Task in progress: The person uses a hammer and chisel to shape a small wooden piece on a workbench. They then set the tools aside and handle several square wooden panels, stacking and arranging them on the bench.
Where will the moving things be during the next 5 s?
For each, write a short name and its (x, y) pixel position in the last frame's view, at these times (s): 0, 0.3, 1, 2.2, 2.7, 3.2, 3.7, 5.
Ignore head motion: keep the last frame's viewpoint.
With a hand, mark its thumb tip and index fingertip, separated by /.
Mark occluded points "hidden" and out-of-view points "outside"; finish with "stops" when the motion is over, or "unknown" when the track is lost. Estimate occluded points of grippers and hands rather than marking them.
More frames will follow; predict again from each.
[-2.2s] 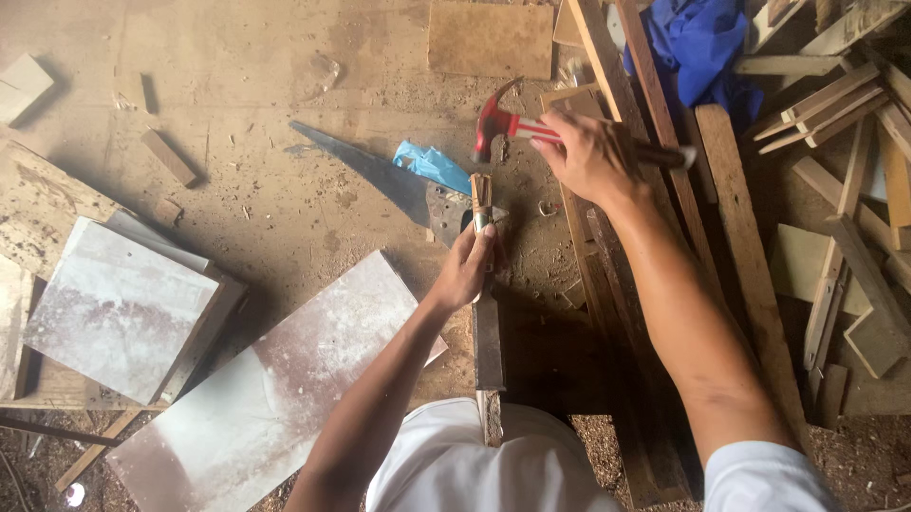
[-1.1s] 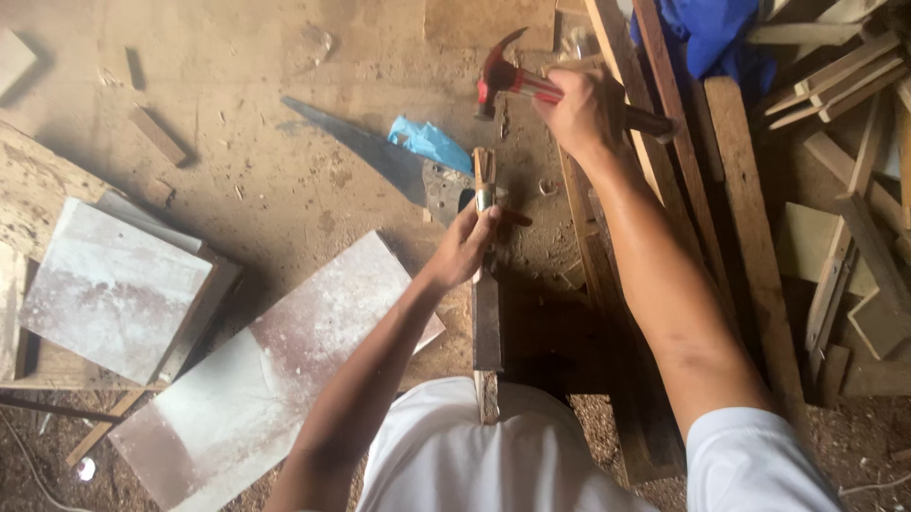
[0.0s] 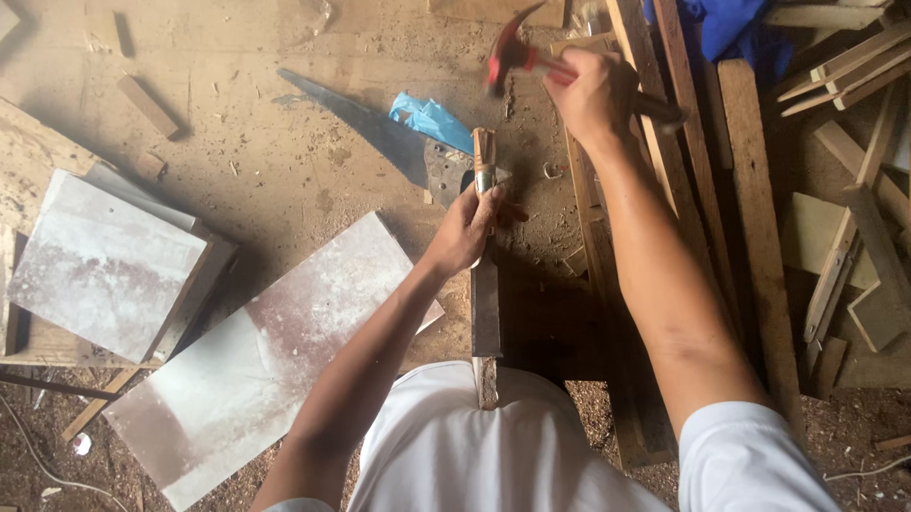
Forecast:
red claw hammer: (552, 65) (555, 62) (541, 94) (572, 58) (556, 76) (558, 74) (581, 42) (550, 78)
right hand: (556, 66)/(564, 82) (554, 68)/(561, 82) (546, 83)/(556, 107) (575, 62)/(580, 73) (563, 66)/(572, 82) (566, 72)/(566, 86) (581, 49)/(583, 54) (556, 67)/(563, 87)

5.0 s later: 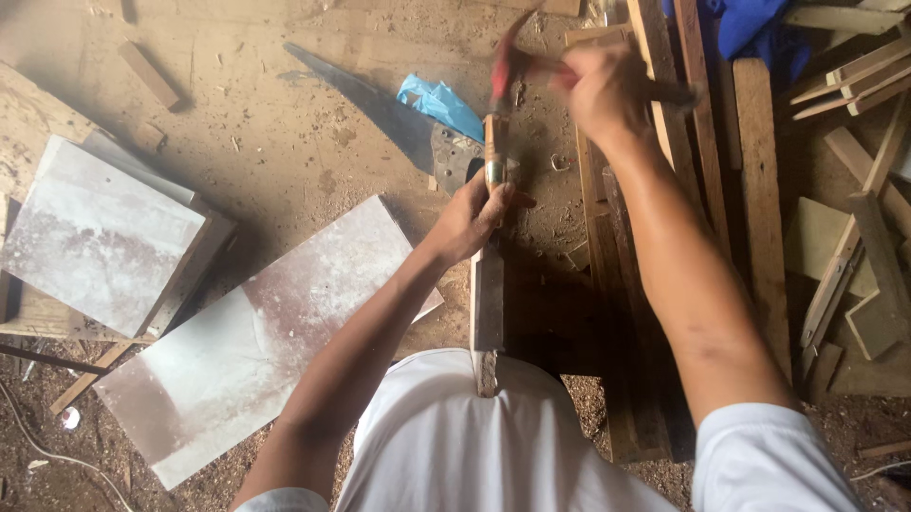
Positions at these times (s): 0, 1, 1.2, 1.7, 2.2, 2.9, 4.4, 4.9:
red claw hammer: (558, 68) (560, 61) (568, 32) (577, 38) (594, 38) (591, 35) (590, 56) (588, 57)
left hand: (507, 186)/(509, 186) (505, 186)/(514, 170) (502, 188)/(514, 168) (510, 184)/(517, 177) (508, 167)/(515, 165) (508, 183)/(510, 189) (508, 167)/(511, 177) (514, 181)/(509, 189)
right hand: (565, 58)/(570, 78) (572, 50)/(572, 65) (573, 44)/(578, 57) (579, 39)/(585, 59) (598, 42)/(599, 53) (595, 34)/(602, 54) (594, 53)/(599, 64) (596, 56)/(595, 65)

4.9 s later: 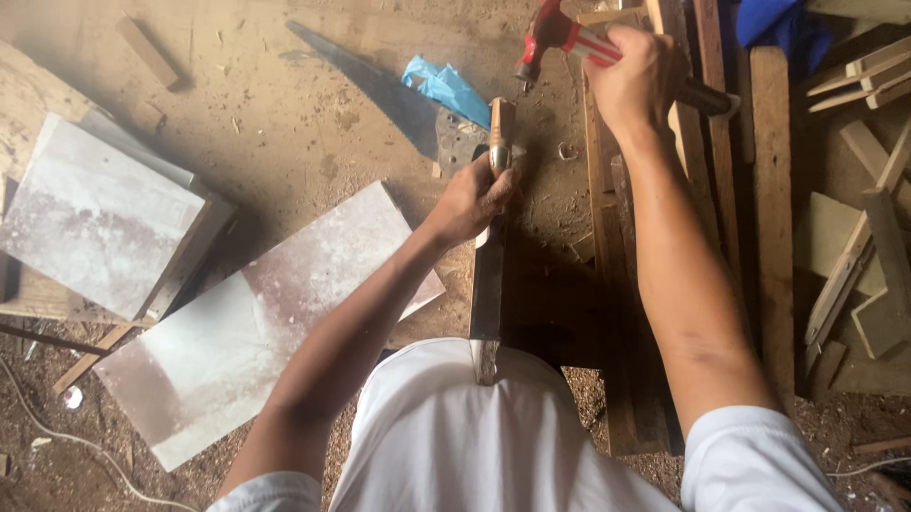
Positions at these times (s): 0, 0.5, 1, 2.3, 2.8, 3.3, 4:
red claw hammer: (592, 47) (586, 36) (578, 44) (590, 61) (591, 53) (590, 42) (571, 60)
left hand: (515, 173)/(510, 181) (517, 177)/(510, 183) (522, 183)/(514, 178) (527, 155)/(530, 158) (525, 126)/(527, 133) (522, 135)/(527, 136) (520, 151)/(526, 150)
right hand: (601, 46)/(599, 55) (601, 40)/(597, 56) (600, 31)/(592, 52) (606, 56)/(606, 77) (594, 55)/(594, 53) (594, 46)/(600, 56) (584, 49)/(584, 66)

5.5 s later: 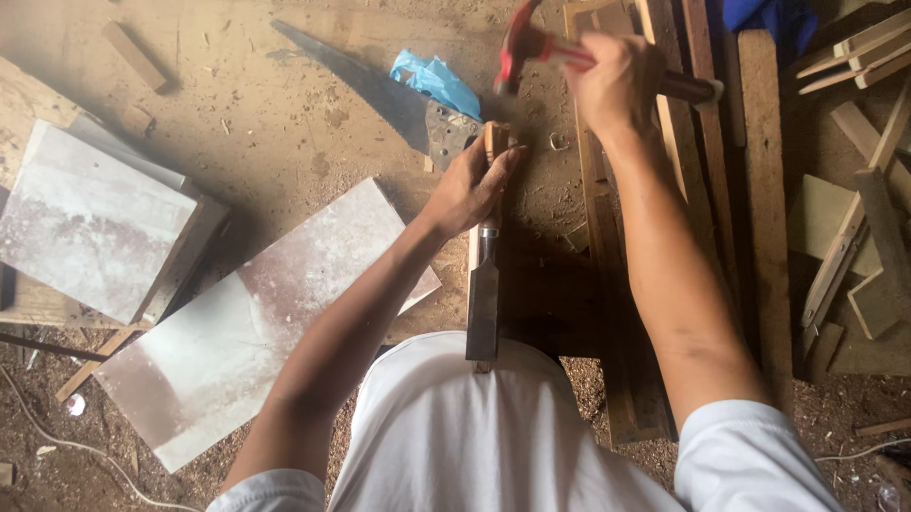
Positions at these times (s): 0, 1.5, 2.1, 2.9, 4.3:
red claw hammer: (569, 53) (584, 73) (590, 70) (602, 22) (597, 27)
wood-handled chisel: (487, 246) (472, 185) (494, 200) (492, 209) (495, 213)
left hand: (510, 156)/(514, 150) (476, 58)/(485, 90) (517, 87)/(522, 98) (524, 104)/(520, 116) (526, 112)/(528, 120)
right hand: (577, 51)/(578, 63) (596, 74)/(589, 92) (589, 68)/(587, 89) (604, 23)/(608, 35) (600, 23)/(602, 38)

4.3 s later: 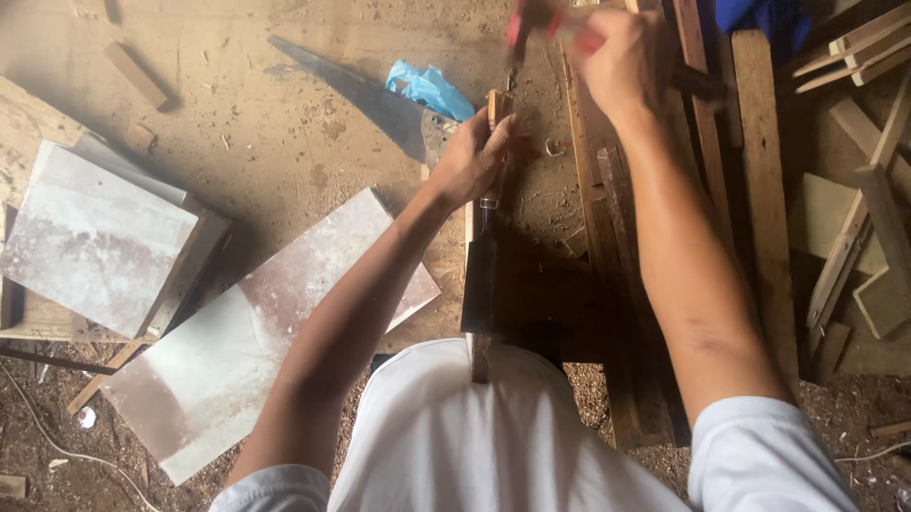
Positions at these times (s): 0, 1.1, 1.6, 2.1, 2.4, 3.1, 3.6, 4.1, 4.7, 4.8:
red claw hammer: (578, 30) (561, 31) (548, 50) (557, 42) (565, 40) (580, 48) stops
wood-handled chisel: (485, 219) (481, 224) (479, 223) (487, 239) (481, 206) (489, 216) (488, 213) (482, 202) (479, 195) (476, 193)
left hand: (511, 118)/(514, 126) (496, 117)/(502, 132) (493, 121)/(502, 125) (505, 142)/(507, 152) (493, 91)/(500, 116) (503, 108)/(511, 125) (505, 109)/(512, 123) (494, 94)/(507, 113) (482, 78)/(493, 105) (477, 72)/(488, 97)
right hand: (581, 26)/(584, 40) (568, 37)/(568, 44) (561, 38)/(560, 56) (565, 38)/(565, 55) (566, 46)/(574, 57) (578, 44)/(581, 62) (579, 50)/(586, 67) (570, 47)/(588, 68) (573, 47)/(589, 64) (582, 49)/(590, 67)

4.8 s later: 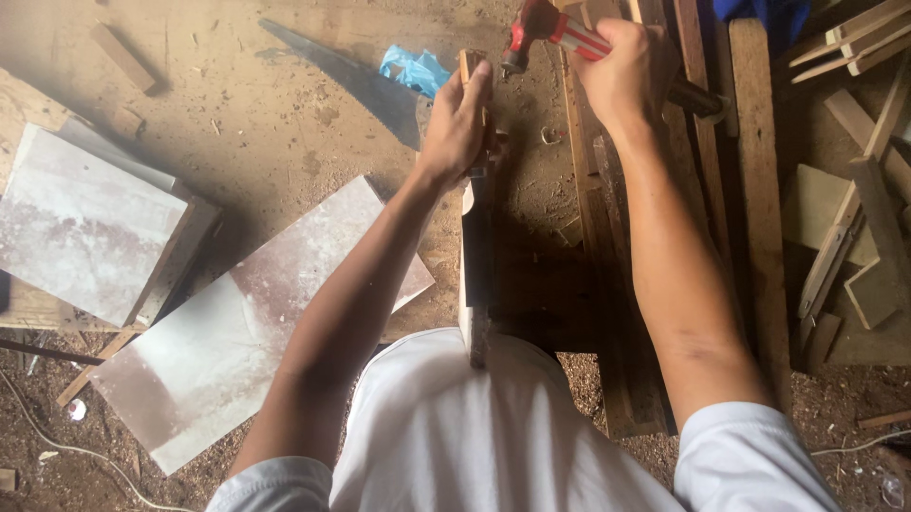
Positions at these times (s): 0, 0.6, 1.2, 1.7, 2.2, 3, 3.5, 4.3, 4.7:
red claw hammer: (581, 37) (577, 33) (566, 28) (567, 23) (567, 60) (562, 26) (568, 48) (561, 72) (533, 152)
wood-handled chisel: (477, 188) (483, 200) (485, 201) (483, 218) (483, 215) (480, 190) (490, 198) (465, 211) (416, 223)
left hand: (480, 65)/(491, 90) (501, 90)/(503, 108) (506, 92)/(511, 107) (507, 114)/(510, 123) (503, 110)/(505, 126) (487, 71)/(498, 84) (511, 85)/(514, 97) (451, 91)/(472, 112) (367, 134)/(397, 146)
right hand: (588, 41)/(596, 60) (581, 37)/(590, 57) (562, 21)/(568, 33) (569, 19)/(565, 20) (564, 63)/(569, 76) (554, 26)/(568, 48) (565, 45)/(566, 58) (540, 74)/(564, 87) (522, 167)/(522, 173)

